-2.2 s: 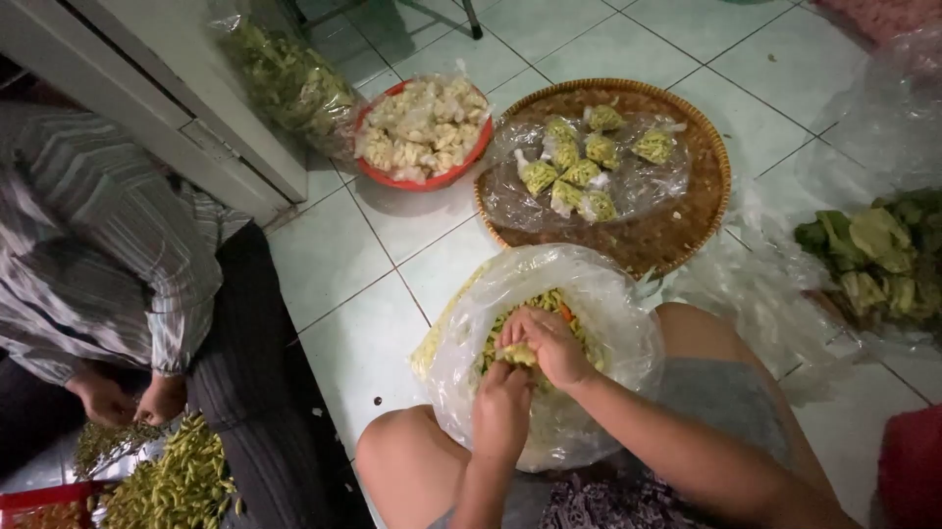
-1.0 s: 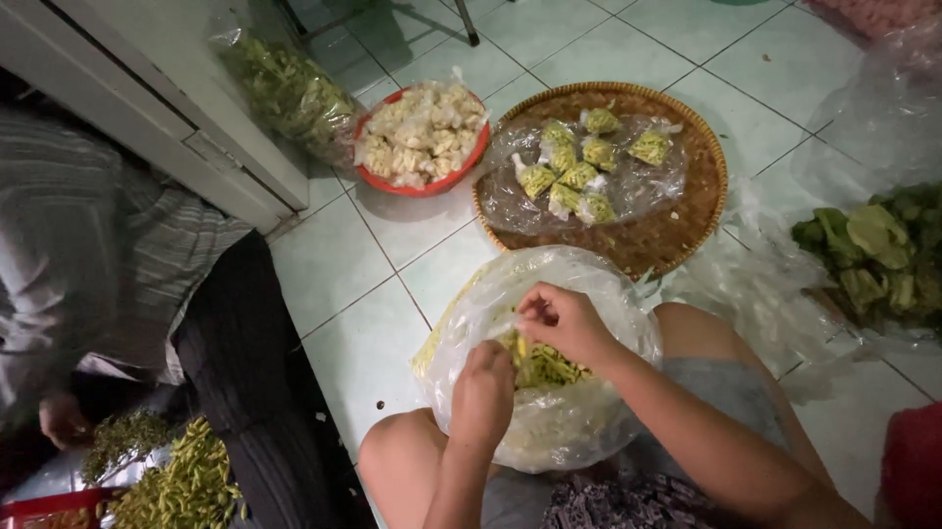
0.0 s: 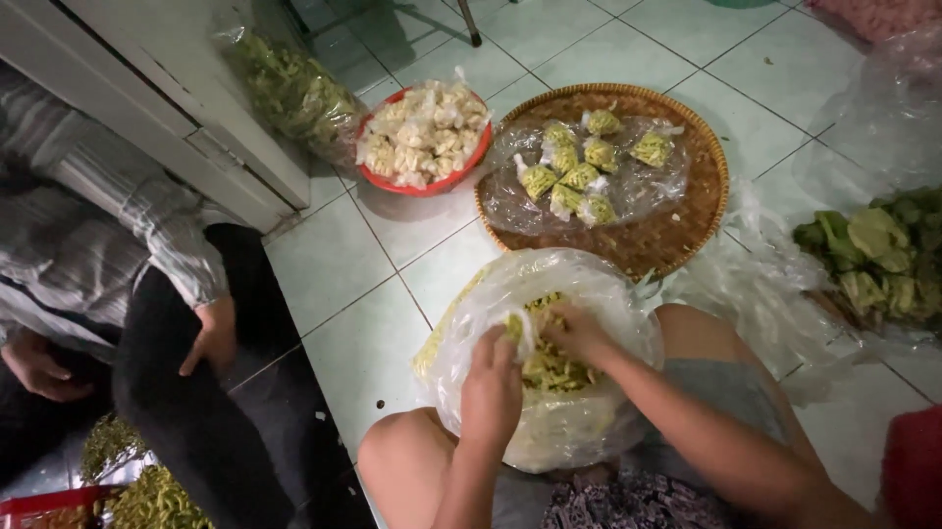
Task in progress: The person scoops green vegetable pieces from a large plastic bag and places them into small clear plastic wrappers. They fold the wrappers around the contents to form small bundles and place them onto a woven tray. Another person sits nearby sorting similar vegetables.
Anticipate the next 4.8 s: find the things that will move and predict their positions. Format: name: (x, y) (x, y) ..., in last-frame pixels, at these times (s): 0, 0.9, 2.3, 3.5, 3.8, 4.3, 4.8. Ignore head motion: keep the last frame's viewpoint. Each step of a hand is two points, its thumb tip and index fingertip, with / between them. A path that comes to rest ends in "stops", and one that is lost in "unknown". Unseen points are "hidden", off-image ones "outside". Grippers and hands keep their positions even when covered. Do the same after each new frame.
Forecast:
small clear plastic bag of green chilies: (517, 332) (521, 351) (523, 347) (538, 467) (533, 463) (569, 357) (528, 351)
left hand: (512, 363)/(512, 338) (528, 366)/(531, 373) (513, 359)/(516, 359) (558, 452)/(573, 473) (552, 427)/(561, 459) (516, 384)/(553, 408) (550, 398)/(544, 415)
right hand: (541, 325)/(539, 331) (523, 294)/(525, 310) (532, 355)/(518, 346) (585, 332)/(543, 312) (578, 381)/(559, 318) (546, 388)/(561, 404) (575, 396)/(589, 395)

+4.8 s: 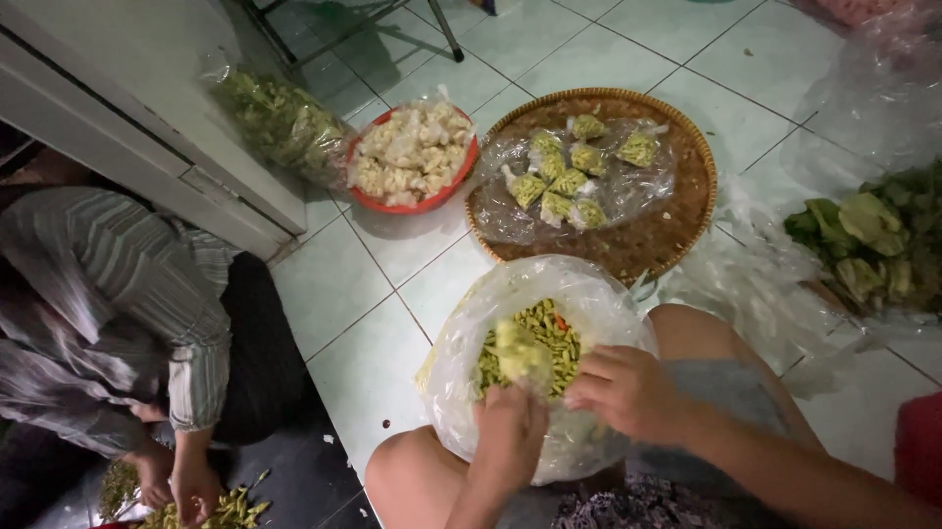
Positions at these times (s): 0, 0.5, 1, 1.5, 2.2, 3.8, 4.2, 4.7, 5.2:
small clear plastic bag of green chilies: (523, 357) (553, 399) (545, 398) (540, 386) (540, 378) (606, 173) stops
small clear plastic bag of green chilies: hidden hidden hidden hidden hidden (760, 227) (738, 252) (608, 390) (537, 357)
left hand: (544, 403)/(539, 421) (532, 393)/(529, 390) (534, 386)/(532, 385) (530, 390)/(540, 380) (520, 370)/(518, 367) (512, 426)/(512, 420) (580, 411)/(571, 382) (594, 394)/(576, 405) (524, 365)/(510, 373)
right hand: (565, 400)/(579, 398) (540, 369)/(534, 374) (528, 377)/(529, 383) (535, 384)/(529, 371) (538, 367)/(543, 351) (754, 243)/(772, 222) (772, 252)/(768, 254) (617, 339)/(619, 355) (564, 381)/(551, 375)

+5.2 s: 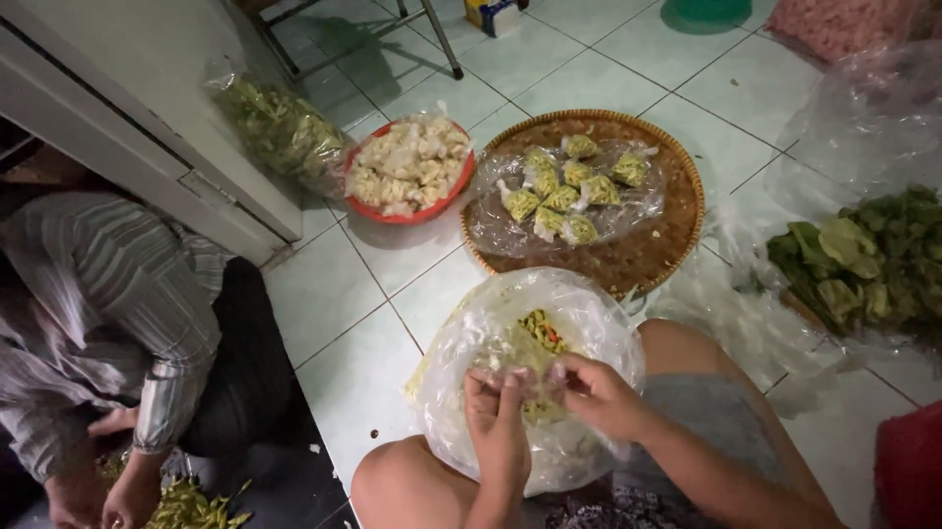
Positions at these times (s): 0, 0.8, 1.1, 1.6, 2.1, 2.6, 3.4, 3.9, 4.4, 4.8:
small clear plastic bag of green chilies: (530, 367) (512, 372) (507, 356) (518, 376) (520, 400) (539, 396) (526, 379) (488, 372) (487, 378) (488, 383)
left hand: (517, 375)/(503, 382) (419, 386)/(399, 385) (555, 420)/(522, 393) (519, 407)/(527, 421) (531, 411)/(530, 412) (564, 418)/(548, 419) (526, 407)/(539, 396) (480, 411)/(491, 397) (468, 419)/(482, 410) (471, 425)/(483, 417)
right hand: (555, 392)/(542, 385) (605, 362)/(610, 366) (553, 378)/(590, 379) (548, 390)/(567, 389) (544, 382)/(547, 390) (548, 369)/(555, 377) (542, 400)/(547, 401) (510, 361)/(508, 363) (498, 403)/(509, 379) (509, 400)/(515, 383)

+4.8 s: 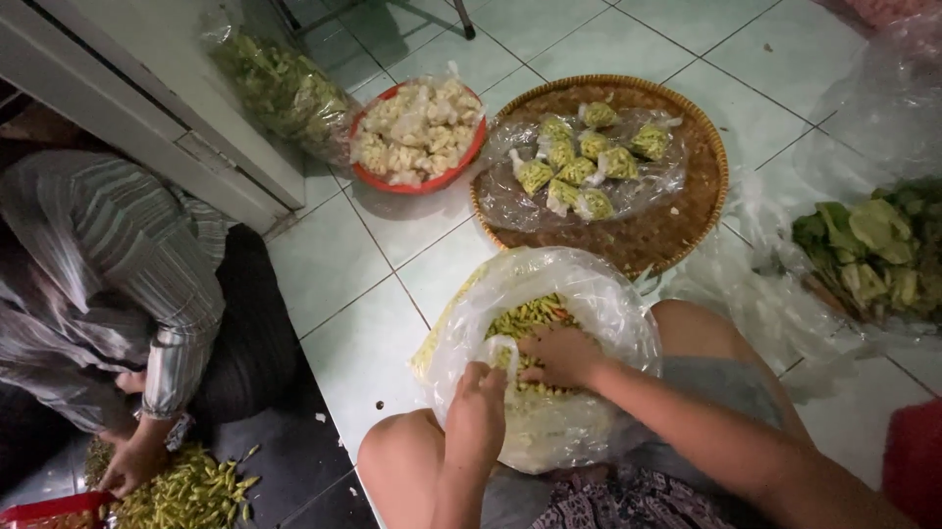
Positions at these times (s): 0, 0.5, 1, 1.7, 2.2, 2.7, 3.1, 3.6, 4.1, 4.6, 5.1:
small clear plastic bag of green chilies: (502, 356) (517, 357) (530, 347) (519, 360) (526, 349) (518, 347) (510, 332) (512, 340) (515, 334) (516, 342) (515, 330)
left hand: (485, 397)/(497, 389) (521, 394)/(522, 387) (540, 373)/(540, 367) (538, 378)/(531, 391) (537, 375)/(533, 375) (531, 375)/(526, 382) (516, 355)/(512, 351) (513, 374)/(517, 357) (523, 365)/(525, 361) (523, 366)/(527, 362) (523, 353)/(524, 343)
right hand: (522, 373)/(528, 356) (548, 310)/(546, 317) (542, 299)/(545, 309) (533, 319)/(517, 343) (542, 339)/(543, 335) (531, 333)/(514, 326) (539, 389)/(533, 357) (544, 338)/(543, 330) (542, 283)/(543, 301) (515, 305)/(511, 323) (544, 320)/(536, 310)

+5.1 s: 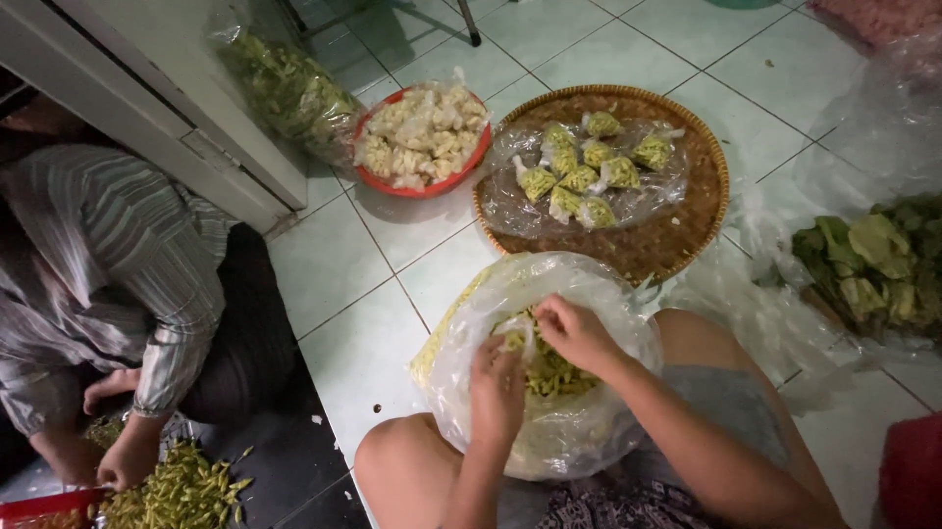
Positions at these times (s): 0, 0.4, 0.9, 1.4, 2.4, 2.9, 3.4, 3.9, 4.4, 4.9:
small clear plastic bag of green chilies: (515, 336) (522, 333) (517, 337) (515, 338) (520, 351) (527, 347) (570, 447) (545, 460) (543, 394) (519, 367)
left hand: (524, 360)/(525, 350) (522, 356)/(524, 354) (518, 363)/(519, 360) (524, 364)/(524, 366) (529, 366)/(527, 365) (503, 342)/(508, 331) (576, 435)/(583, 428) (552, 431)/(559, 458) (532, 415)/(529, 411) (520, 400)/(530, 423)
right hand: (545, 327)/(537, 317) (538, 404)/(533, 362) (557, 343)/(545, 341) (555, 298)/(551, 308) (523, 316)/(519, 345) (526, 345)/(536, 338) (559, 281)/(549, 275) (634, 285)/(635, 276) (565, 417)/(573, 434) (585, 437)/(582, 433)

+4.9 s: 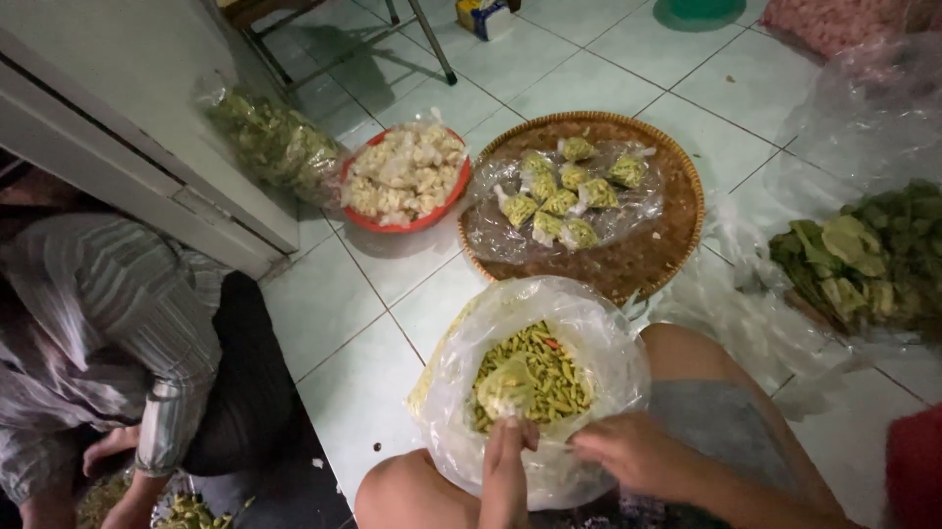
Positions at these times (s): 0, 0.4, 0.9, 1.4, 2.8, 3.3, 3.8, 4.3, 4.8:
small clear plastic bag of green chilies: (506, 391) (560, 406) (547, 420) (538, 409) (571, 353) (504, 220) stops
empty clear plastic wrapper: hidden hidden hidden hidden hidden hidden (753, 308) (653, 412) (547, 417)
left hand: (513, 424)/(525, 446) (537, 423)/(541, 406) (543, 411)/(541, 412) (535, 408)/(532, 399) (500, 407)/(500, 398) (501, 441)/(512, 442) (544, 428)/(552, 424) (632, 401)/(641, 397) (499, 389)/(495, 415)
right hand: (580, 456)/(576, 452) (561, 397)/(568, 399) (542, 398)/(541, 403) (542, 401)/(530, 376) (554, 297)/(553, 315) (576, 246)/(577, 233) (748, 305)/(742, 299) (668, 403)/(665, 402) (603, 428)/(619, 438)

